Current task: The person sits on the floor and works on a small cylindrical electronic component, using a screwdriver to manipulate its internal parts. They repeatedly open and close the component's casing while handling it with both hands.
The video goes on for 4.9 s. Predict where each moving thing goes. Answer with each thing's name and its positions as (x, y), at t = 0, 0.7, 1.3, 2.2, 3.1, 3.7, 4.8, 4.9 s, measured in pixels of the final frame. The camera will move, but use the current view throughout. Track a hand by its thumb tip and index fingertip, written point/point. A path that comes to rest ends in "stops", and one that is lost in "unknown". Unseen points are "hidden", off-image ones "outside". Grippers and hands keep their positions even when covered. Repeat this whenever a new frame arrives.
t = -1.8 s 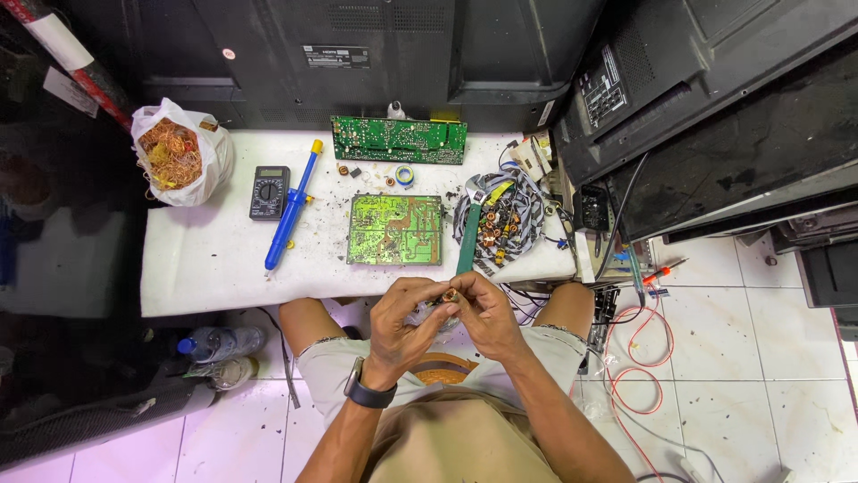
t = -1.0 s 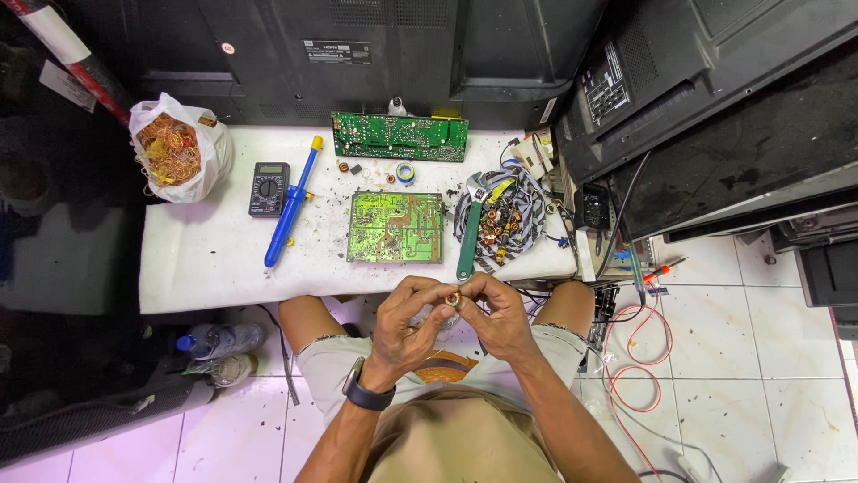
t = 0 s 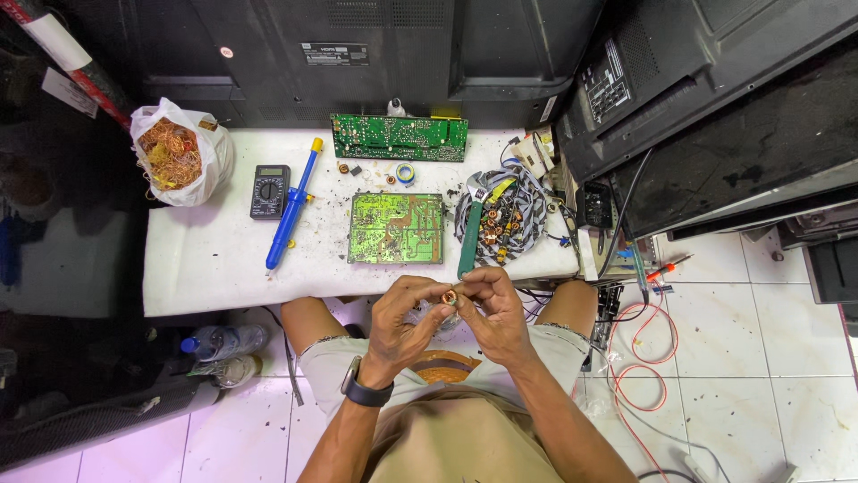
small copper-wound toroidal coil: (449, 298) (444, 290) (446, 299) (431, 289) (451, 276) (441, 289) stops
left hand: (449, 304)/(446, 285) (447, 298)/(442, 281) (446, 305)/(448, 287) (430, 298)/(428, 271) (375, 361)/(404, 391) (443, 297)/(441, 276) (435, 294)/(432, 275) (434, 294)/(431, 275)
right hand: (459, 299)/(466, 281) (460, 290)/(453, 286) (457, 329)/(476, 327) (434, 318)/(436, 278) (457, 282)/(456, 273) (450, 291)/(448, 283) (444, 300)/(442, 286) (446, 300)/(443, 293)

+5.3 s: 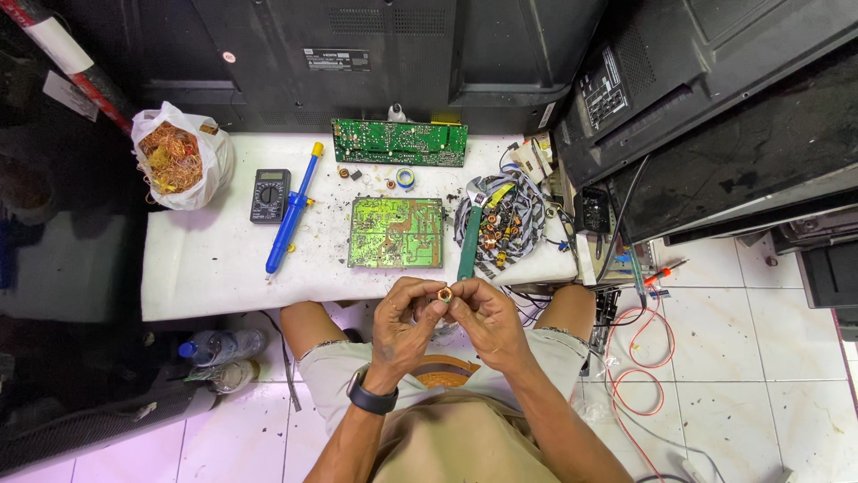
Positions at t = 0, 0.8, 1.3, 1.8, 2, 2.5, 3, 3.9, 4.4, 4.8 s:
small copper-wound toroidal coil: (445, 295) (443, 294) (406, 273) (429, 292) stops
left hand: (443, 299)/(441, 283) (445, 302)/(438, 281) (403, 280)/(401, 263) (431, 300)/(427, 279) (434, 299)/(431, 279) (435, 299)/(432, 277) (434, 298)/(429, 277) (422, 299)/(417, 277) (435, 302)/(432, 280) (431, 300)/(425, 278)
right hand: (450, 300)/(445, 297) (458, 296)/(451, 289) (483, 315)/(487, 342) (438, 313)/(431, 294) (443, 301)/(434, 288) (446, 297)/(439, 285) (455, 298)/(448, 300) (448, 302)/(441, 278) (440, 297)/(434, 297) (441, 296)/(440, 273)

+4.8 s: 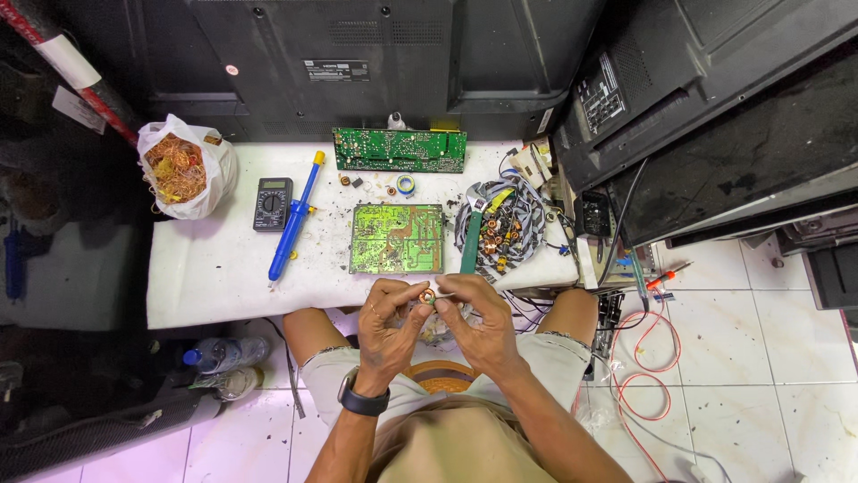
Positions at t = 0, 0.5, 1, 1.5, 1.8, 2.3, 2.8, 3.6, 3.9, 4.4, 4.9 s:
small copper-wound toroidal coil: (428, 297) (436, 296) (447, 302) (409, 287) (424, 297) (421, 297) (427, 295) (405, 285) (415, 293) (423, 296) (429, 296)
left hand: (429, 304)/(424, 282) (435, 303)/(432, 283) (445, 309)/(445, 289) (408, 295)/(406, 275) (423, 305)/(422, 287) (418, 302)/(418, 284) (428, 302)/(426, 283) (403, 290)/(403, 272) (413, 300)/(412, 280) (422, 303)/(421, 283) (431, 302)/(427, 282)
right hand: (439, 300)/(437, 277) (451, 295)/(450, 292) (470, 318)/(471, 322) (476, 296)/(454, 300) (477, 289)/(451, 288) (434, 306)/(429, 299) (437, 305)/(435, 282) (466, 325)/(469, 342) (439, 302)/(462, 302) (435, 301)/(433, 294) (439, 298)/(437, 287)

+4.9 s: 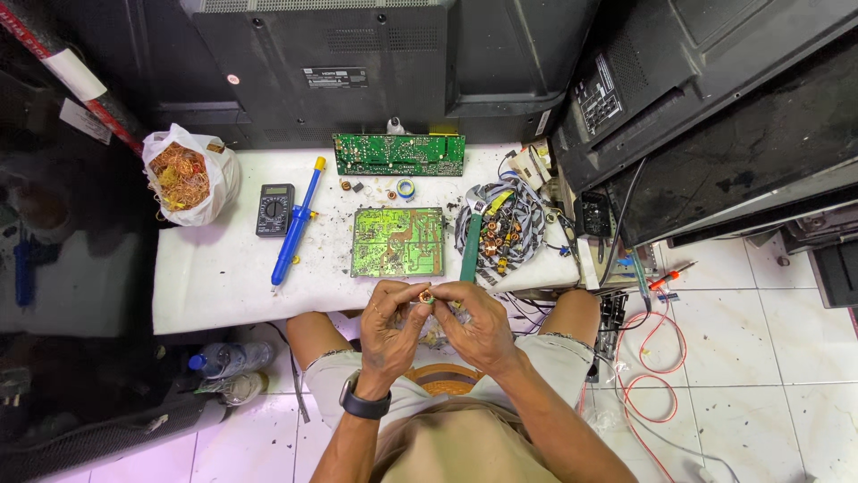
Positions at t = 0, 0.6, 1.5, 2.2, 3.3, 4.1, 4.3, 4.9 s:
small copper-wound toroidal coil: (426, 297) (422, 289) (378, 274) (423, 298) (432, 295) (404, 284) (417, 290) (428, 293)
left hand: (428, 302)/(425, 283) (417, 294)/(419, 275) (377, 278)/(377, 261) (422, 304)/(420, 286) (429, 301)/(427, 281) (403, 290)/(401, 273) (418, 298)/(414, 279) (425, 299)/(424, 281)
right hand: (437, 299)/(434, 288) (468, 322)/(466, 333) (509, 344)/(507, 340) (432, 304)/(429, 292) (445, 294)/(439, 290) (447, 302)/(467, 296) (429, 300)/(436, 288) (436, 294)/(434, 292)

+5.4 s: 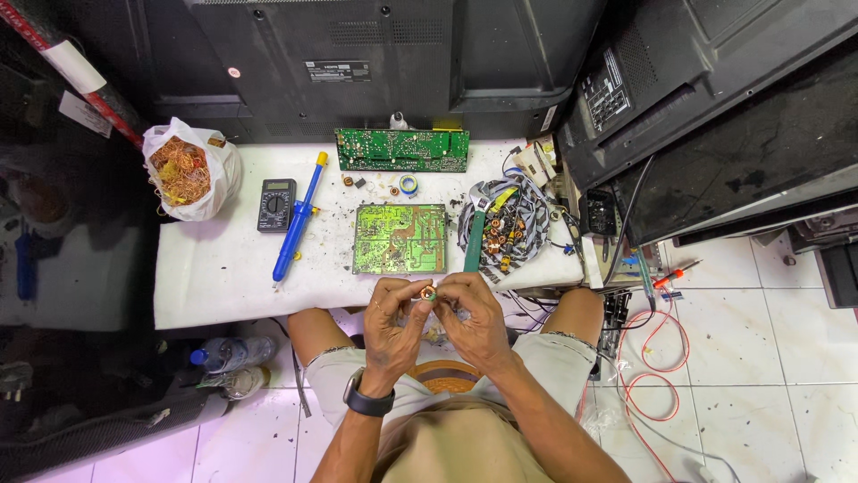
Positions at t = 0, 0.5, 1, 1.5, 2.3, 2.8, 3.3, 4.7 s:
small copper-wound toroidal coil: (428, 294) (428, 294) (418, 286) (411, 290) (420, 293) (422, 291) (405, 285) (425, 298)
left hand: (428, 300)/(426, 280) (429, 300)/(425, 279) (415, 295)/(418, 276) (410, 294)/(409, 277) (421, 300)/(421, 281) (420, 298)/(420, 281) (404, 293)/(402, 273) (422, 303)/(422, 283)
right hand: (434, 297)/(432, 295) (437, 298)/(432, 286) (459, 315)/(462, 328) (434, 308)/(430, 287) (432, 300)/(425, 290) (447, 310)/(450, 321) (515, 322)/(505, 332) (431, 302)/(426, 305)

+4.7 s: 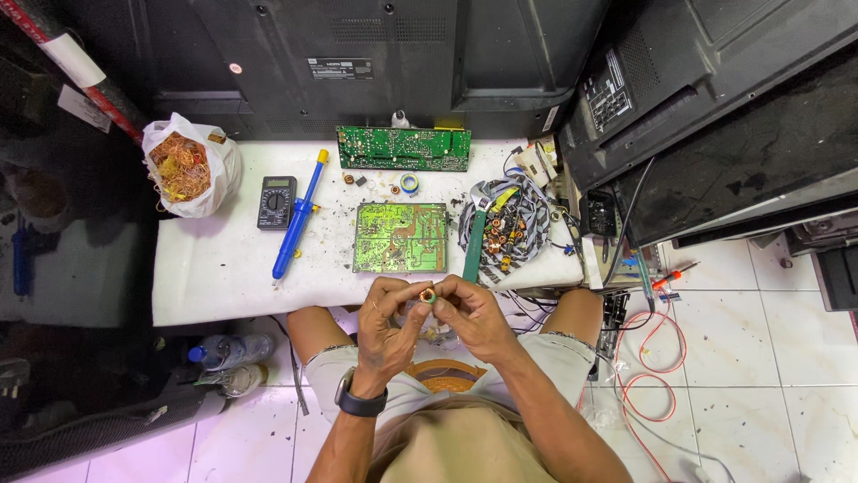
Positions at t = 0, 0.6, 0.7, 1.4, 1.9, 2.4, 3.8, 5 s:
small copper-wound toroidal coil: (428, 297) (437, 310) (437, 311) (443, 314) (441, 312) (435, 300) (433, 298) (452, 299)
left hand: (425, 302)/(425, 282) (432, 313)/(443, 296) (436, 316)/(449, 296) (440, 321)/(440, 299) (439, 317)/(440, 298) (428, 303)/(436, 287) (435, 309)/(430, 288) (458, 307)/(446, 290)
right hand: (433, 302)/(428, 303) (441, 312)/(439, 315) (440, 312)/(441, 315) (445, 305)/(443, 305) (440, 306)/(436, 308) (446, 304)/(444, 309) (444, 311)/(438, 302) (459, 298)/(453, 298)

